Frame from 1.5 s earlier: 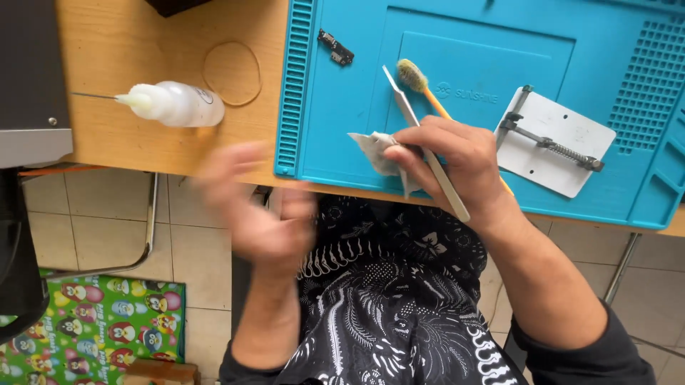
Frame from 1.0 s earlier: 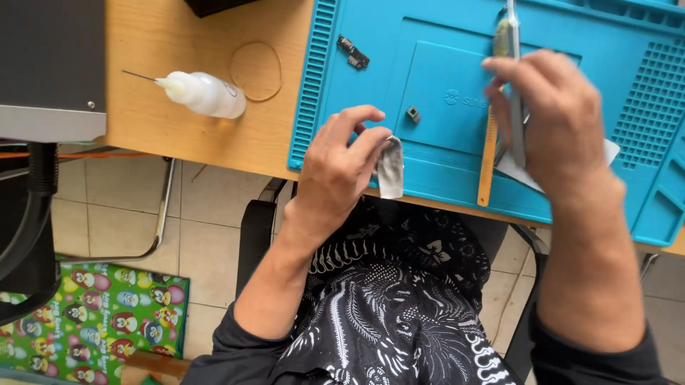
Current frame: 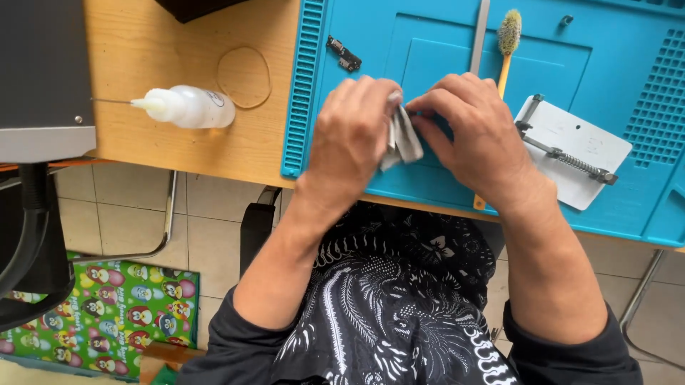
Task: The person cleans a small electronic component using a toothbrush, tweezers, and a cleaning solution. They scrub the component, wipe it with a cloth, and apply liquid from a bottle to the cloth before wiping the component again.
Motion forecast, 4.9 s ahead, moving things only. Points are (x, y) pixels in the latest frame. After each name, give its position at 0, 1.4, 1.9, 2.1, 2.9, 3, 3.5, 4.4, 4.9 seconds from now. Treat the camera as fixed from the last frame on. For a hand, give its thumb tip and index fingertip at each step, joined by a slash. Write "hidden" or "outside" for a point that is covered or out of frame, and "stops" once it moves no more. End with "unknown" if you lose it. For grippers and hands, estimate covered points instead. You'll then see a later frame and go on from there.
stained white cloth: (401, 137) (386, 134) (331, 139) (340, 143) (321, 151) (311, 152) stops
metal tweezers: (481, 37) (481, 37) (481, 37) (481, 37) (481, 37) (481, 37) (481, 37) (481, 37) (478, 75)
small dark electronic component: (410, 114) (405, 164) (398, 172) (393, 173) (402, 167) stops
white needle-tip squeeze bottle: (189, 107) (189, 107) (189, 107) (189, 107) (189, 107) (189, 107) (295, 115) (218, 95) (145, 92)
left hand: (397, 98)/(393, 97) (396, 172)/(398, 163) (310, 162)/(314, 154) (322, 168)/(326, 161) (296, 172)/(287, 143) (261, 164)/(189, 150) (315, 102)/(328, 96) (257, 83)/(224, 56) (297, 177)/(273, 168)
right hand: (417, 118)/(416, 111) (409, 159)/(419, 160) (399, 172)/(413, 167) (397, 168)/(415, 171) (523, 90)/(533, 80) (524, 81)/(511, 74) (525, 85)/(495, 97) (472, 51)/(460, 64) (492, 38)/(481, 52)

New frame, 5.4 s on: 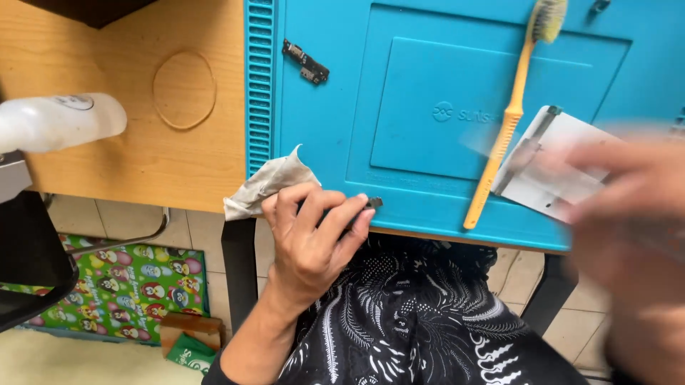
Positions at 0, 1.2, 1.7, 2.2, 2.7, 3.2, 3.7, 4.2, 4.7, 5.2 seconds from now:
stained white cloth: (270, 182) (270, 182) (270, 182) (270, 182) (270, 182) (325, 170) (385, 207) (412, 215) (406, 216) (408, 237)
metal tweezers: (567, 176) (459, 264) (462, 267) (446, 272) (490, 137) (437, 108) stops
small dark electronic component: (374, 202) (376, 194) (375, 193) (375, 194) (373, 189) (373, 189) (394, 199) (418, 210) (412, 214) (424, 228)
left hand: (371, 204)/(364, 196) (371, 198)/(363, 193) (372, 198)/(364, 194) (373, 197)/(364, 196) (365, 216)/(340, 202) (317, 179)/(310, 177) (378, 218)/(378, 207) (405, 218)/(410, 218) (402, 214)/(401, 222) (400, 220)/(406, 233)
right hand: (578, 197)/(551, 162) (416, 244)/(414, 227) (415, 245)/(414, 229) (420, 245)/(417, 233) (482, 118)/(489, 130) (352, 195)/(407, 194) (391, 212)/(399, 210) (418, 216)/(427, 208) (411, 224)/(418, 213) (414, 227)/(424, 217)

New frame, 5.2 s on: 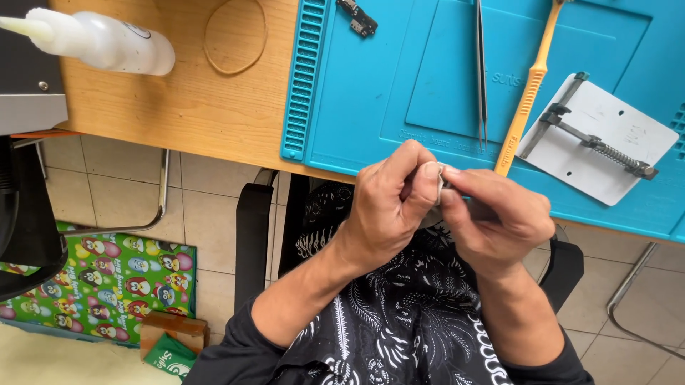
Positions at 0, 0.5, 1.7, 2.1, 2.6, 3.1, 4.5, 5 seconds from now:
stained white cloth: (439, 187) (421, 200) (298, 146) (480, 218) (488, 216) (472, 203) (464, 223) (464, 195)
small dark electronic component: (450, 188) (462, 200) (398, 154) stops
white needle-tip squeeze bottle: (107, 43) (107, 43) (107, 43) (107, 43) (346, 175) (336, 164) (349, 180) (172, 68)
left hand: (434, 166)/(436, 184) (408, 160)/(417, 180) (287, 176)/(276, 166) (159, 74)/outside (358, 180)/(356, 141) (345, 168)/(344, 133) (340, 164)/(375, 146) (227, 88)/(168, 50)
right hand: (440, 187)/(450, 177) (465, 212)/(472, 190) (396, 178)/(412, 130) (482, 208)/(497, 198) (511, 203)/(516, 198) (505, 200)/(502, 198) (485, 199)/(481, 205) (461, 174)/(468, 176)

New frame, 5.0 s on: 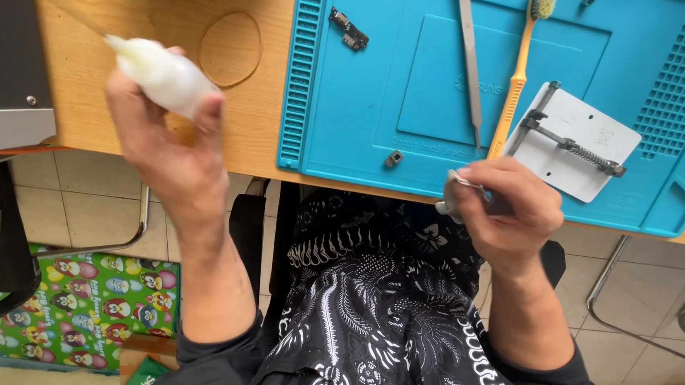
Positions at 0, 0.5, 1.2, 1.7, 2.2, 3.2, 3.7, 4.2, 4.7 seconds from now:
stained white cloth: (455, 197) (391, 156) (411, 174) (394, 173) (402, 179) (443, 188) (405, 176) stops
small dark electronic component: (394, 159) (391, 167) (387, 179) (388, 179) (392, 182) (399, 179) stops
white needle-tip squeeze bottle: (171, 80) (150, 88) stops
left hand: (229, 99)/(170, 63) (355, 177)/(342, 159) (372, 168)/(371, 161) (381, 164)/(374, 176) (380, 163)/(375, 174) (388, 169)/(381, 175) (386, 156)/(377, 178) (386, 152)/(373, 176) (384, 155)/(371, 175)
right hand: (452, 177)/(459, 179) (401, 162)/(396, 151) (414, 166)/(408, 161) (406, 183)/(396, 174) (409, 188)/(403, 182) (444, 176)/(434, 171) (415, 185)/(407, 180) (410, 191)/(409, 184) (406, 185)/(410, 183)

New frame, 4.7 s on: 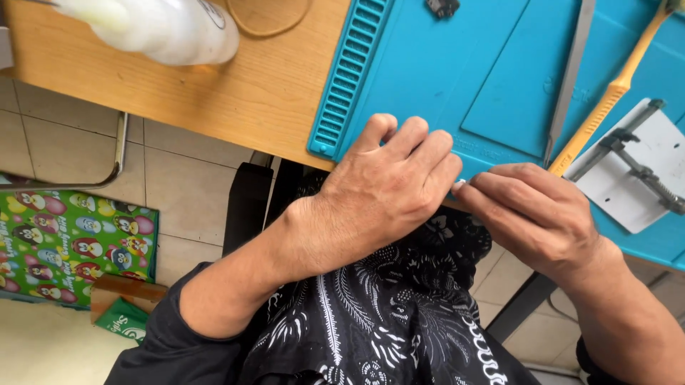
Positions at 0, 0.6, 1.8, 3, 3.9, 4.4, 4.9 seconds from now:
stained white cloth: (459, 185) (471, 187) (482, 253) (497, 271) (513, 295) (505, 298) (506, 290)
small dark electronic component: (458, 187) (464, 185) (511, 268) (519, 316) (541, 356) (545, 362) (546, 344)
left hand: (453, 158)/(429, 177) (436, 150)/(433, 180) (513, 268)/(485, 258) (530, 321)/(505, 311) (544, 369)/(514, 340) (545, 371)/(516, 341) (546, 359)/(518, 330)
right hand: (464, 193)/(468, 191) (482, 204)/(479, 195) (521, 271)/(521, 263) (514, 307)/(523, 308) (555, 378)/(527, 350) (551, 374)/(531, 351) (560, 360)/(537, 340)

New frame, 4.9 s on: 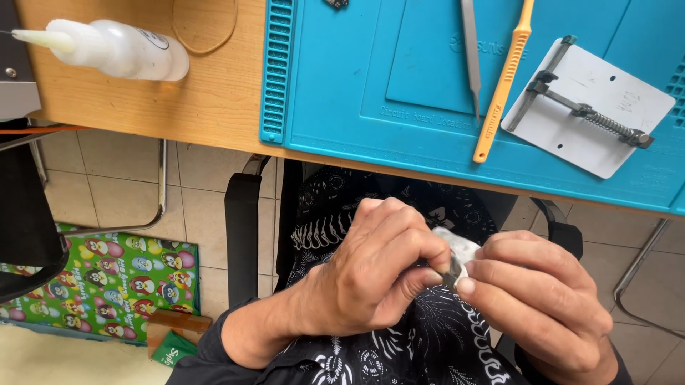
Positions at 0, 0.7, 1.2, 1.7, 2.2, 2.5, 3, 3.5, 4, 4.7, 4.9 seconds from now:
stained white cloth: (458, 248) (461, 240) (523, 278) (372, 128) (349, 103) stops
small dark electronic component: (451, 272) (448, 265) (412, 210) (307, 202) (388, 255) (451, 253) hidden hidden hidden hidden hidden
white circuit board holder with spring clamp: (588, 109) (588, 109) (588, 109) (588, 109) (588, 109) (588, 109) (609, 112) (592, 105) (607, 109) stops
left hand: (434, 277)/(438, 269) (438, 262)/(435, 267) (402, 215)/(398, 213) (303, 209)/(296, 207) (356, 288)/(340, 272) (442, 269)/(451, 256) (521, 128)/(531, 127) (516, 109)/(536, 115) (537, 103)/(542, 108) (538, 103)/(542, 114) (531, 97)/(547, 109)
right hand: (486, 296)/(466, 281) (472, 274)/(470, 270) (570, 239)/(549, 228) (379, 116)/(361, 85) (396, 244)/(378, 236) (458, 250)/(435, 242) (622, 139)/(638, 121) (532, 141)/(623, 45) (518, 107)/(618, 6) (523, 109)/(619, 10) (531, 108)/(614, 12)

